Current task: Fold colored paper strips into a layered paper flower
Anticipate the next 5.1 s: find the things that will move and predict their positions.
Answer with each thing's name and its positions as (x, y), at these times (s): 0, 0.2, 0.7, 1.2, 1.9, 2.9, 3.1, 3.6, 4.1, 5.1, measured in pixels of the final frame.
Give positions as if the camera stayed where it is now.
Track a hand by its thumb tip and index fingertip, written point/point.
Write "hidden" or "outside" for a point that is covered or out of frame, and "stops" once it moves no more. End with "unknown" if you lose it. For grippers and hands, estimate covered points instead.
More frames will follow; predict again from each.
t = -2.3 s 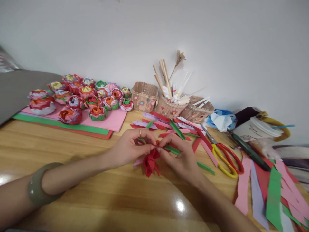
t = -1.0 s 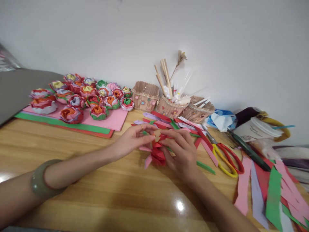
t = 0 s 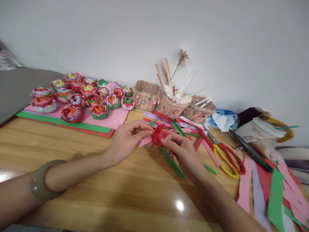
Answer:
red layered paper flower: (159, 137) (158, 137) (155, 137) (157, 141) (158, 149) (157, 149) (156, 149) (156, 148) (157, 148) (156, 150)
left hand: (152, 131)/(151, 130) (151, 129)/(150, 131) (148, 127)/(147, 130) (155, 128)/(150, 129) (158, 140)/(156, 138) (156, 141)/(156, 142) (155, 142)/(157, 143) (154, 142)/(158, 144) (154, 142)/(157, 145) (153, 143)/(155, 150)
right hand: (160, 139)/(167, 148) (159, 139)/(165, 148) (157, 140)/(166, 152) (172, 131)/(169, 129) (160, 145)/(159, 138) (161, 144)/(162, 144) (161, 145)/(161, 144) (162, 145)/(163, 147) (163, 145)/(163, 150) (162, 147)/(162, 150)

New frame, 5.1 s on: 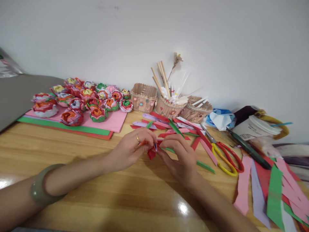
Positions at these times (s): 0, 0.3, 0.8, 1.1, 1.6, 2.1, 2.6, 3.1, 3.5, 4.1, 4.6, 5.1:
red layered paper flower: (153, 150) (153, 152) (153, 158) (151, 157) (152, 155) (152, 151) (152, 152) (152, 155) (155, 148) (156, 142) stops
left hand: (151, 143)/(152, 149) (150, 144)/(153, 150) (155, 145)/(152, 144) (155, 144)/(154, 142) (153, 144)/(153, 144) (153, 142)/(150, 142) (153, 144)/(149, 143) (151, 148)/(148, 151) (153, 141)/(153, 138) (149, 136)/(150, 139) (147, 132)/(147, 134) (150, 133)/(148, 133)
right hand: (160, 147)/(159, 150) (160, 148)/(159, 153) (155, 145)/(159, 147) (156, 145)/(158, 147) (160, 144)/(157, 145) (155, 144)/(157, 144) (155, 146)/(155, 148) (157, 150)/(157, 155) (160, 142)/(156, 142) (159, 139)/(162, 148) (160, 140)/(166, 149) (164, 132)/(162, 132)

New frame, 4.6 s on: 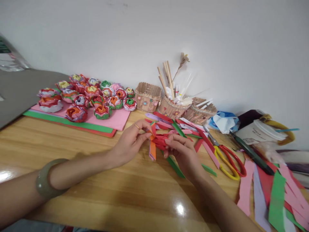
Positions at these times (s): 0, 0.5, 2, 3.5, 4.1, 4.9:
red layered paper flower: (159, 141) (160, 142) (155, 155) (153, 153) (153, 155) (155, 140)
left hand: (151, 132)/(151, 133) (155, 133)/(152, 133) (160, 149)/(156, 144) (153, 145)/(152, 144) (154, 148)/(152, 147) (152, 134)/(152, 136)
right hand: (164, 140)/(169, 150) (168, 133)/(166, 132) (160, 146)/(161, 148) (159, 146)/(158, 149) (158, 149)/(157, 152) (168, 137)/(167, 147)

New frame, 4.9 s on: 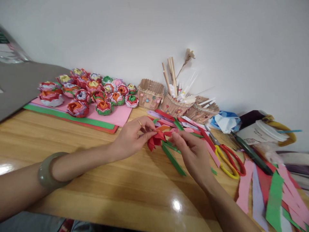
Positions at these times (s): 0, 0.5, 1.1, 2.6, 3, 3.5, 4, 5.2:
red layered paper flower: (157, 137) (156, 138) (155, 132) (163, 137) (164, 142) (163, 140) (164, 140) (163, 136)
left hand: (155, 131)/(154, 133) (153, 130)/(151, 132) (150, 123)/(147, 124) (159, 137)/(157, 131) (162, 142)/(160, 139) (162, 143)/(157, 137) (160, 136)/(155, 138) (160, 140)/(158, 130)
right hand: (171, 134)/(169, 144) (158, 139)/(162, 152) (164, 137)/(168, 144) (161, 142)/(166, 133) (157, 147)/(162, 138) (159, 146)/(159, 137) (163, 143)/(163, 138) (165, 142)/(167, 129)

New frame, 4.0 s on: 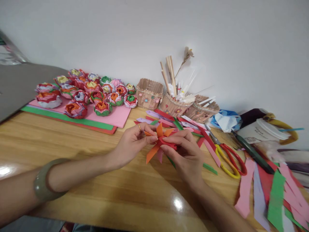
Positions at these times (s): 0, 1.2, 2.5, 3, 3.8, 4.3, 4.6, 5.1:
red layered paper flower: (163, 140) (162, 136) (161, 143) (162, 149) (164, 141) (164, 152) (166, 150) (166, 149)
left hand: (159, 137)/(154, 139) (159, 141)/(157, 130) (159, 136)/(162, 132) (160, 142)/(161, 143) (159, 145)/(163, 135) (164, 155)/(170, 144) (160, 146)/(164, 146) (160, 143)/(159, 147)
right hand: (162, 144)/(162, 139) (164, 142)/(166, 129) (168, 146)/(164, 145) (174, 153)/(169, 151) (158, 150)/(166, 129) (159, 151)/(163, 151) (165, 143)/(168, 150) (171, 145)/(173, 155)

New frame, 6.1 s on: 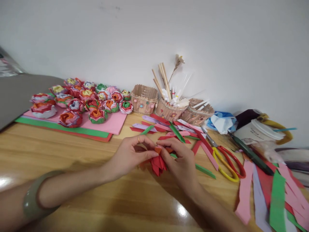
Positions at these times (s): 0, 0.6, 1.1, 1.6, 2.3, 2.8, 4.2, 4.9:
red layered paper flower: (157, 160) (154, 158) (152, 156) (152, 156) (151, 157) (151, 161) (152, 155) (152, 157)
left hand: (158, 154)/(154, 150) (153, 147)/(155, 146) (153, 147)/(153, 146) (153, 147)/(153, 146) (153, 148)/(154, 147) (155, 153)/(152, 151) (150, 147)/(149, 146) (150, 146)/(150, 145)
right hand: (160, 145)/(155, 146) (159, 148)/(154, 141) (158, 150)/(154, 145) (158, 150)/(155, 146) (158, 150)/(158, 149) (157, 151)/(161, 154) (157, 146)/(156, 148) (159, 149)/(156, 152)

